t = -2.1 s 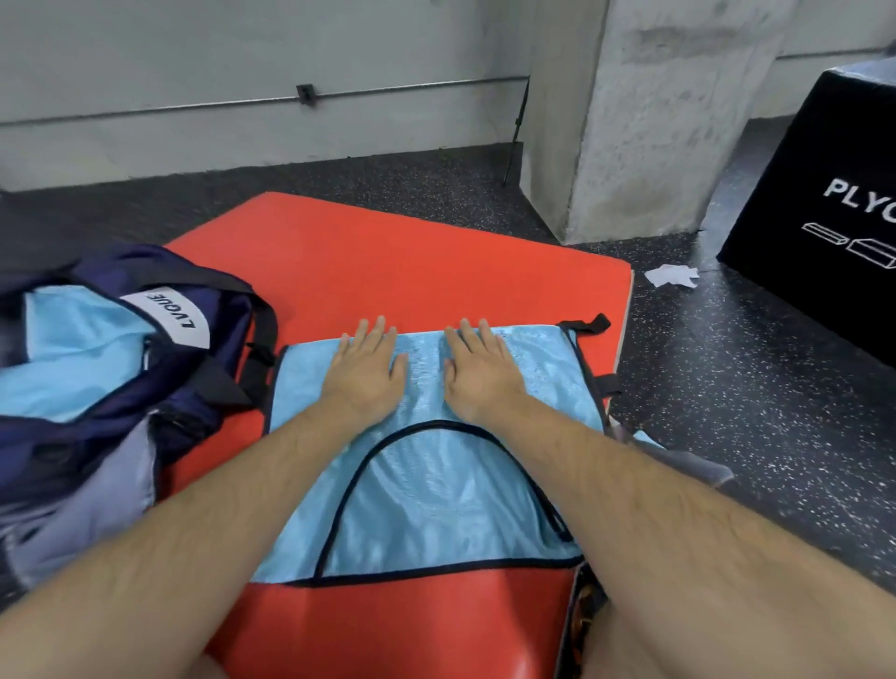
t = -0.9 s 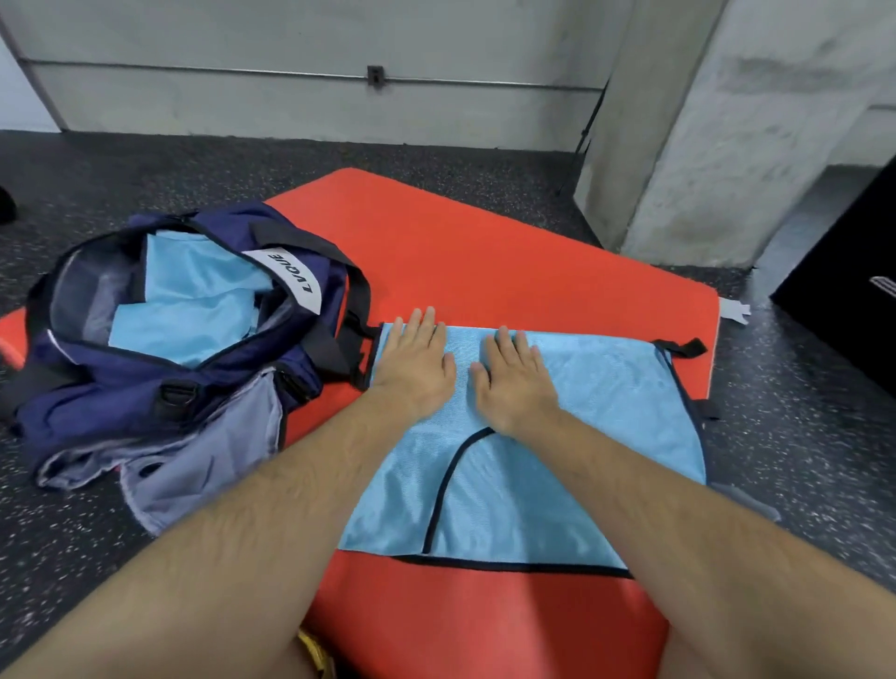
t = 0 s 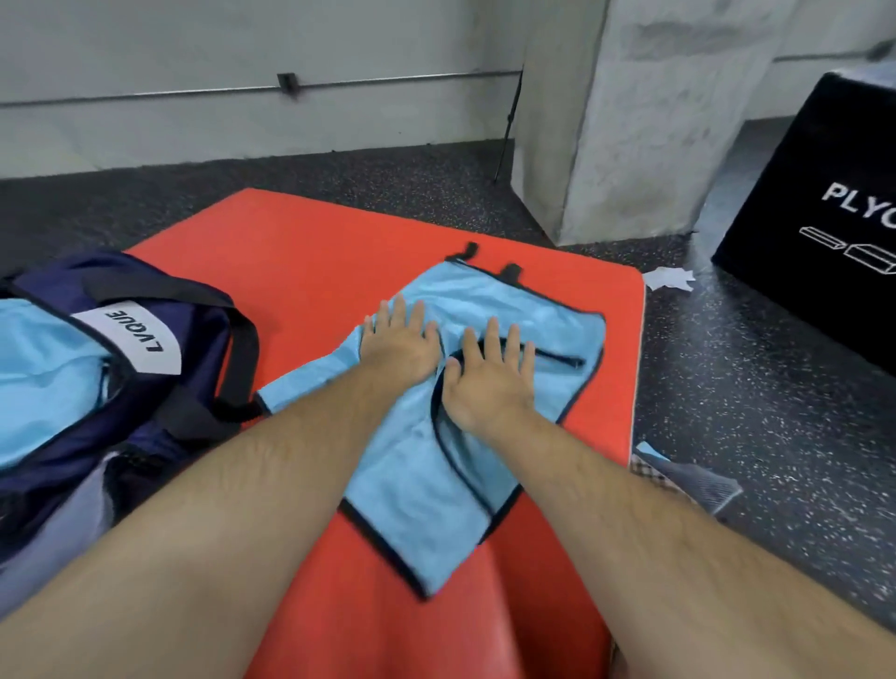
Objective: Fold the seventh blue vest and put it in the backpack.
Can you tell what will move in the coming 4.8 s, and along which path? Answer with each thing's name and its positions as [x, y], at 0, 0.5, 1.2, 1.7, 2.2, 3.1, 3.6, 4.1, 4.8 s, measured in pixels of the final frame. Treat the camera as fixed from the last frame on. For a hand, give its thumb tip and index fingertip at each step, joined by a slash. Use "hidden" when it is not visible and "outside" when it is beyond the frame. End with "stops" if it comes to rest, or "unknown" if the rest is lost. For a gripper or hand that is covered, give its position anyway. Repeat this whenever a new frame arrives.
light blue vest with black trim: [451, 399] [443, 389] [423, 436] [417, 457] [418, 470] [419, 496] [430, 454] [433, 474] [442, 495]
left hand: [432, 326]/[419, 303] [388, 382]/[383, 347] [386, 502]/[376, 443] [379, 534]/[398, 481] [257, 634]/[306, 595] [274, 546]/[259, 576] [310, 459]/[304, 447] [301, 500]/[312, 464] [303, 456]/[322, 416]
right hand: [455, 357]/[472, 325] [399, 401]/[404, 363] [410, 528]/[408, 466] [536, 572]/[513, 487] [560, 562]/[543, 539] [548, 531]/[572, 539] [547, 453]/[536, 424] [556, 478]/[537, 452] [582, 431]/[549, 408]

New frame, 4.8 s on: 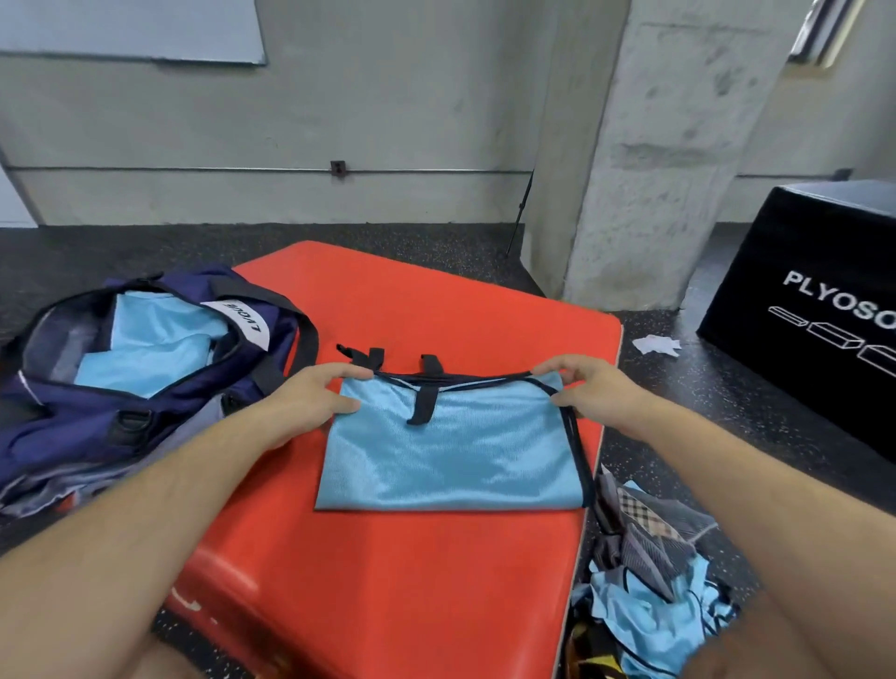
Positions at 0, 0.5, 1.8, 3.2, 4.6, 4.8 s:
light blue vest with black trim: [455, 441] [452, 429] [440, 436] [410, 460] stops
left hand: [357, 404]/[374, 377] [361, 386]/[375, 360] [409, 414]/[399, 379] [409, 433]/[408, 403] [398, 574]/[410, 521] [398, 558]/[410, 527]
right hand: [559, 401]/[535, 383] [541, 392]/[528, 376] [438, 398]/[431, 373] [418, 443]/[421, 408] [435, 573]/[422, 529] [432, 558]/[430, 532]

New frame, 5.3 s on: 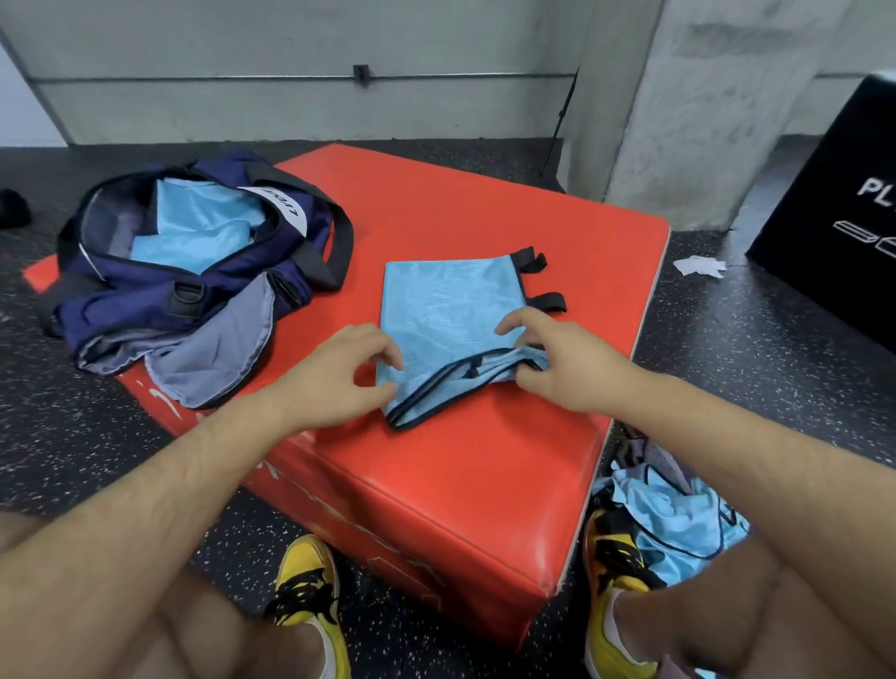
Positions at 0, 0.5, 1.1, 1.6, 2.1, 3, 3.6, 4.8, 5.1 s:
light blue vest with black trim: [455, 333] [456, 341] [454, 350] [452, 335] [449, 324] [446, 328] [464, 337] [476, 312] [480, 316]
left hand: [398, 386]/[399, 371] [404, 350]/[400, 334] [390, 354]/[383, 335] [408, 360]/[397, 307] [399, 338]/[391, 284] [438, 314]/[440, 285] [455, 324]/[446, 309] [456, 366]/[457, 328] [433, 321]/[446, 280]
right hand: [520, 371]/[501, 334] [521, 332]/[514, 295] [516, 386]/[512, 354] [509, 348]/[499, 312] [507, 301]/[489, 281] [450, 322]/[459, 293] [474, 322]/[460, 297] [517, 341]/[517, 338] [525, 316]/[525, 289]

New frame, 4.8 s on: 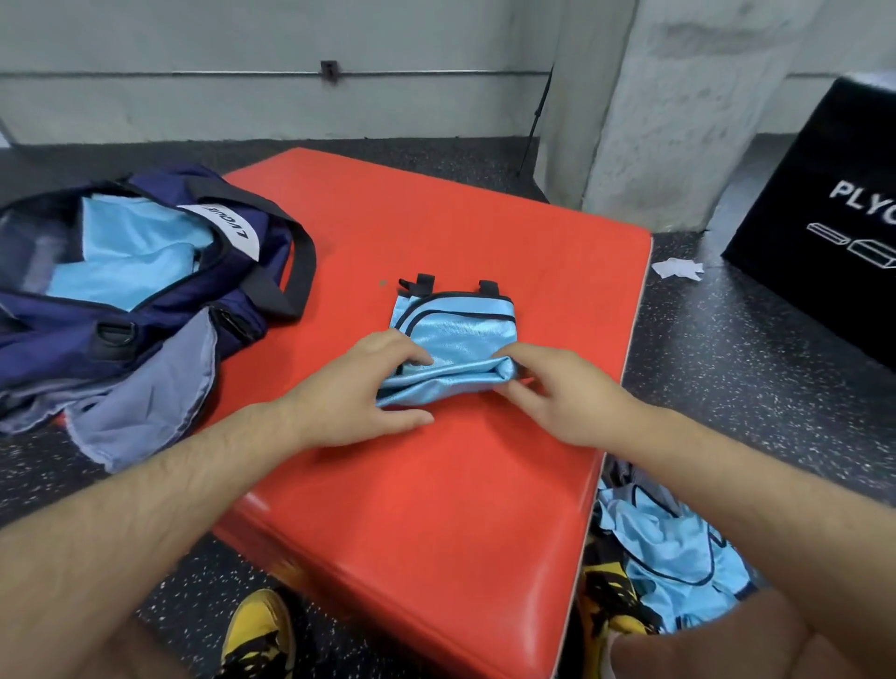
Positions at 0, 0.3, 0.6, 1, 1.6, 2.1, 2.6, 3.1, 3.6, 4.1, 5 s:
light blue vest with black trim: [451, 350] [455, 353] [458, 354] [467, 350] [455, 354] [454, 359] [421, 340] [232, 275] [20, 244] [76, 255] [114, 271]
left hand: [429, 413]/[429, 368] [402, 361]/[415, 316] [408, 332]/[420, 312] [456, 348]/[457, 312] [449, 364]/[452, 319] [412, 351]/[419, 326] [390, 338]/[394, 311] [222, 270]/[242, 237] outside/[18, 222] [70, 269]/[72, 236] [131, 282]/[129, 259]
right hand: [496, 382]/[497, 377] [505, 354]/[504, 323] [512, 334]/[502, 318] [507, 336]/[500, 309] [473, 366]/[467, 324] [493, 358]/[488, 338] [466, 345]/[452, 319] [333, 295]/[310, 246] [118, 249]/[96, 210] [140, 270]/[125, 231] [144, 292]/[141, 260]

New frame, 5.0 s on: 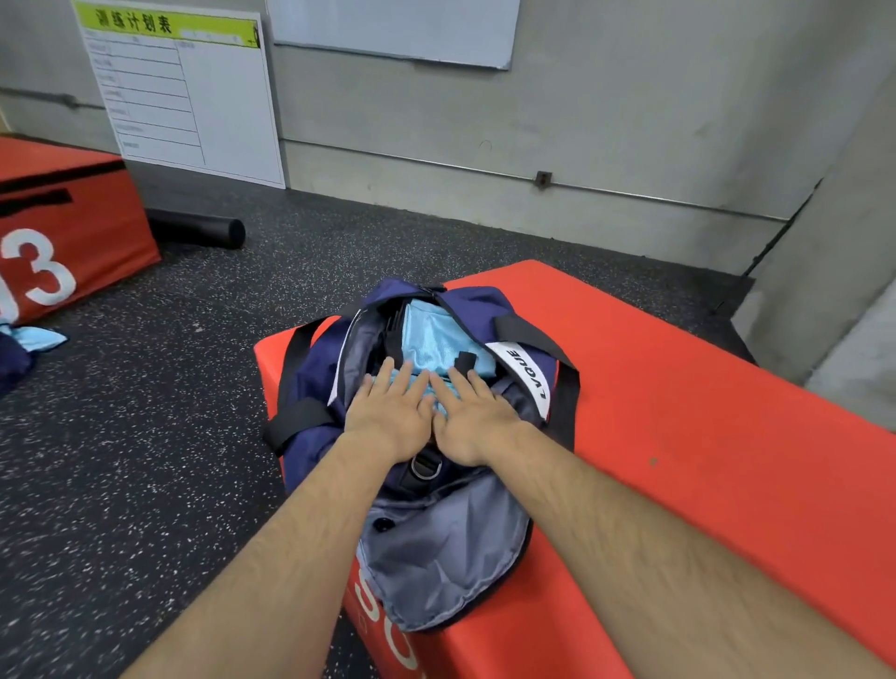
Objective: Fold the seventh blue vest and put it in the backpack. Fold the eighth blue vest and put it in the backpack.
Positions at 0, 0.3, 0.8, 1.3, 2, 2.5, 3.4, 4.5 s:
light blue vest with black trim: outside outside outside outside outside outside hidden [801, 606]
left hand: [426, 393]/[423, 365] [429, 384]/[428, 358] [718, 453]/[690, 427] outside outside outside unknown
right hand: [437, 408]/[435, 371] [439, 392]/[439, 361] [741, 453]/[734, 419] outside outside outside unknown

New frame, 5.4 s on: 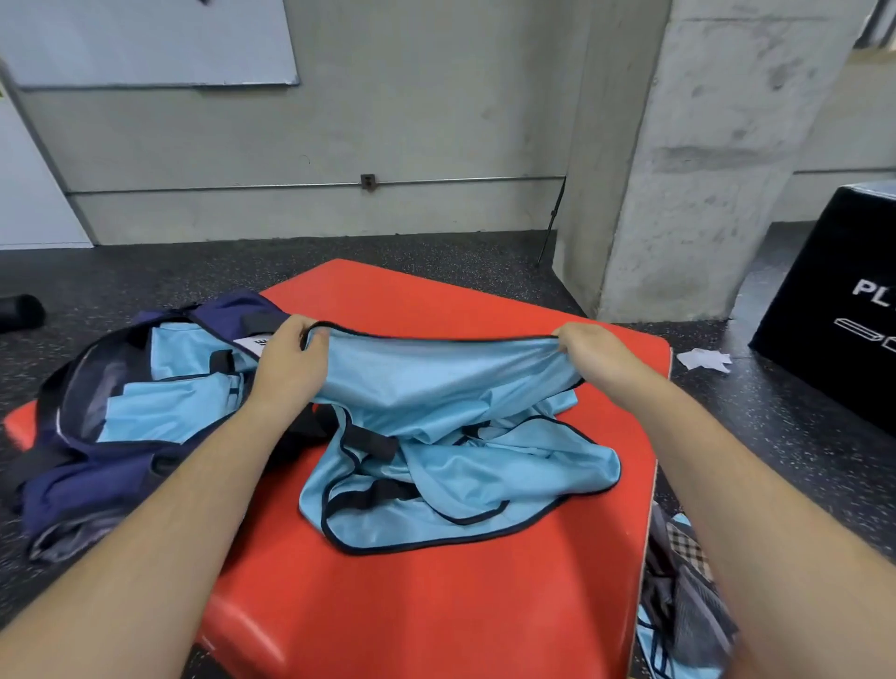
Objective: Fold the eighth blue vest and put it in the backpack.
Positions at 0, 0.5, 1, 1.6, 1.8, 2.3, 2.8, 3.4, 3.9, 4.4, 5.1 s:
light blue vest with black trim: [448, 434] [470, 466] [463, 465] [479, 468] [475, 473] [450, 462] [444, 469] [446, 464] [441, 460] [444, 445] [448, 390]
left hand: [322, 328]/[325, 340] [470, 428]/[474, 432] [521, 500]/[507, 458] [510, 423]/[492, 408] [477, 434]/[481, 402] [368, 389]/[384, 390] [344, 424]/[339, 428] [374, 405]/[370, 406] [374, 382]/[373, 384] [369, 350]/[364, 350] [314, 249]/[319, 246]
right hand: [567, 344]/[565, 345] [519, 442]/[515, 438] [537, 482]/[528, 476] [521, 413]/[531, 420] [502, 416]/[523, 407] [556, 423]/[564, 418] [570, 408]/[581, 416] [533, 409]/[539, 413] [534, 380]/[533, 383] [550, 377]/[551, 380] [600, 277]/[597, 278]

